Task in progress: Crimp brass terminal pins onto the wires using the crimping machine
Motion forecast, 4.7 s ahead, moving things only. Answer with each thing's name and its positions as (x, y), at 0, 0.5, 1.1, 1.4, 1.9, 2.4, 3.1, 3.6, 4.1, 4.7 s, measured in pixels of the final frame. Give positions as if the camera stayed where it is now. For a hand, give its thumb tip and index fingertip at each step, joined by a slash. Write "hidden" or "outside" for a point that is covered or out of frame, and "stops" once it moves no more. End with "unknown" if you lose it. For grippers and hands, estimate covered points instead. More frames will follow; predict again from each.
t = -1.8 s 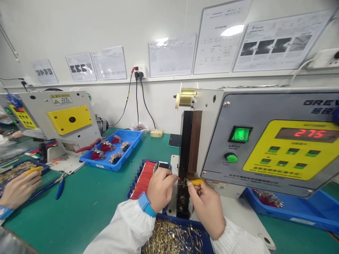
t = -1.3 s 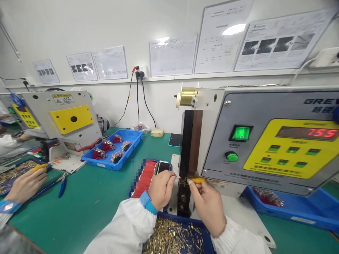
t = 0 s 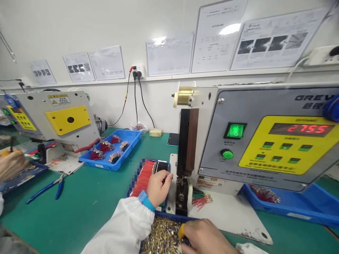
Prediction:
bunch of short colored wires: hidden hidden hidden hidden hidden hidden hidden (147, 167) (149, 165) (163, 179)
left hand: (171, 173)/(172, 180) (172, 174)/(173, 181) (172, 174)/(173, 180) (172, 174)/(173, 180) (172, 174)/(173, 181) (172, 174)/(173, 182) (148, 171)/(150, 171) (144, 171)/(148, 172) (146, 166)/(149, 167) (159, 181)/(161, 183)
right hand: (188, 241)/(191, 246) (190, 237)/(191, 240) (186, 226)/(191, 234) (189, 225)/(190, 230) (189, 227)/(189, 234) (190, 230)/(192, 237) (182, 224)/(195, 235) stops

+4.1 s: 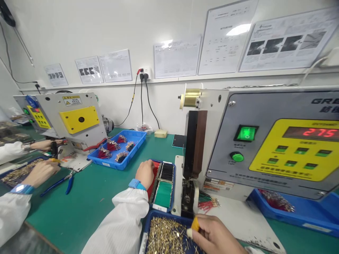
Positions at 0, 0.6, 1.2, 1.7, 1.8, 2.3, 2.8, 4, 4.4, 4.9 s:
brass terminal pin: (189, 235) (190, 235) (190, 234) (190, 234) (189, 235) (190, 234) (191, 232) (190, 182) stops
bunch of short colored wires: (154, 166) (168, 181) (169, 178) (168, 173) (167, 173) (168, 169) (171, 169) (182, 177) stops
left hand: (151, 166)/(154, 168) (163, 182)/(166, 185) (165, 177)/(168, 179) (164, 174)/(167, 178) (164, 174)/(167, 178) (166, 169)/(167, 172) (167, 169)/(169, 172) (176, 176)/(181, 179) stops
right hand: (189, 226)/(202, 237) (188, 226)/(203, 238) (185, 227)/(200, 240) (189, 226)/(203, 237) (188, 226)/(203, 237) (189, 226)/(202, 237) (190, 226)/(203, 238) (192, 182)/(194, 189) (193, 179)/(194, 187) (194, 178)/(195, 187)

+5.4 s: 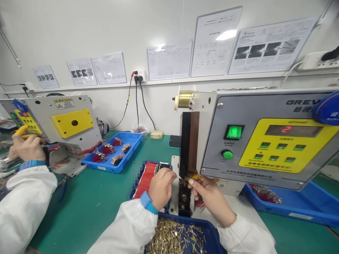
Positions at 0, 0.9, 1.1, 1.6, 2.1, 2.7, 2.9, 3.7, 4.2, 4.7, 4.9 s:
brass terminal pin: (186, 180) (187, 180) (186, 179) (186, 179) (186, 179) (186, 180) (186, 180) (186, 180) (215, 191) (210, 195) (209, 196)
bunch of short colored wires: (179, 178) (180, 178) (180, 178) (179, 178) (180, 177) (181, 178) (180, 178) (180, 179) (207, 189) (203, 193) (202, 194)
right hand: (188, 178)/(190, 186) (189, 177)/(191, 185) (190, 178)/(191, 185) (188, 177)/(191, 185) (188, 177)/(191, 186) (189, 177)/(191, 186) (188, 177)/(189, 184) (187, 178)/(190, 186) (217, 188)/(215, 191) (219, 198)/(210, 194) (219, 200)/(210, 194)

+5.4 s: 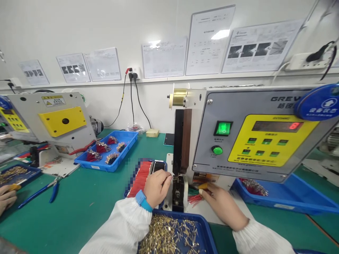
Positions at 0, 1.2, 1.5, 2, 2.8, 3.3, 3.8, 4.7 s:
brass terminal pin: hidden (180, 223) (179, 223) (178, 224) (181, 220) (180, 230) (182, 224) (176, 236)
bunch of short colored wires: hidden hidden hidden hidden (146, 167) (160, 179) (160, 178) (160, 174)
left hand: (170, 176)/(172, 178) (171, 177)/(173, 180) (170, 176)/(173, 179) (153, 169)/(156, 167) (143, 167)/(146, 170) (155, 181)/(157, 185) (156, 179)/(158, 182) (156, 175)/(160, 175)
right hand: (202, 188)/(200, 192) (180, 215)/(183, 224) (181, 218)/(181, 224) (182, 221)/(174, 221) (181, 215)/(181, 225) (184, 225)/(180, 234) (186, 222)/(183, 229) (181, 231)/(183, 237)

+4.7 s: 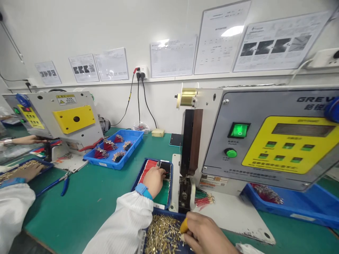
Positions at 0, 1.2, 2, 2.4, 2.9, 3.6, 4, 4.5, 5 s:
brass terminal pin: (183, 238) (185, 233) (184, 234) (184, 231) (187, 222) (187, 177) (189, 176) (188, 176) (186, 177)
bunch of short colored wires: (166, 174) (165, 171) (166, 169) (167, 168) (169, 167) (179, 174) stops
left hand: (162, 175)/(165, 175) (162, 172)/(164, 175) (162, 169)/(164, 172) (165, 167)/(166, 171) (166, 168)/(168, 171) (173, 172)/(178, 173) stops
right hand: (187, 233)/(189, 240) (187, 227)/(188, 233) (189, 229)/(189, 234) (187, 225)/(185, 230) (187, 222)/(183, 223) (189, 177)/(190, 186) (192, 174)/(192, 183) (192, 174)/(193, 183) (189, 175)/(191, 183)

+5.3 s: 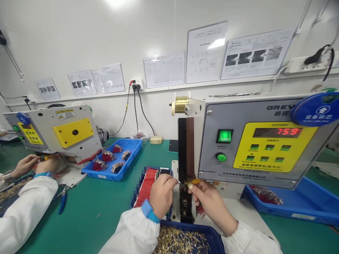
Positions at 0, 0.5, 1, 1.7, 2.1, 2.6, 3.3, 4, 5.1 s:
brass terminal pin: (186, 184) (186, 184) (187, 184) (185, 184) (186, 184) (185, 184) (185, 185) (186, 184) (211, 199)
bunch of short colored wires: (180, 183) (180, 183) (180, 183) (180, 184) (180, 183) (179, 182) (180, 183) (181, 184) (203, 197)
left hand: (171, 183)/(178, 183) (173, 182)/(178, 182) (173, 181)/(178, 181) (172, 182)/(178, 183) (172, 182)/(178, 183) (174, 183)/(178, 184) (174, 183)/(179, 185) (173, 182)/(173, 192) (175, 183)/(168, 195)
right hand: (188, 182)/(191, 190) (189, 181)/(191, 190) (189, 182)/(191, 189) (188, 182)/(192, 189) (188, 181)/(191, 190) (188, 182)/(191, 189) (187, 181)/(189, 187) (188, 181)/(190, 187) (212, 194)/(213, 199)

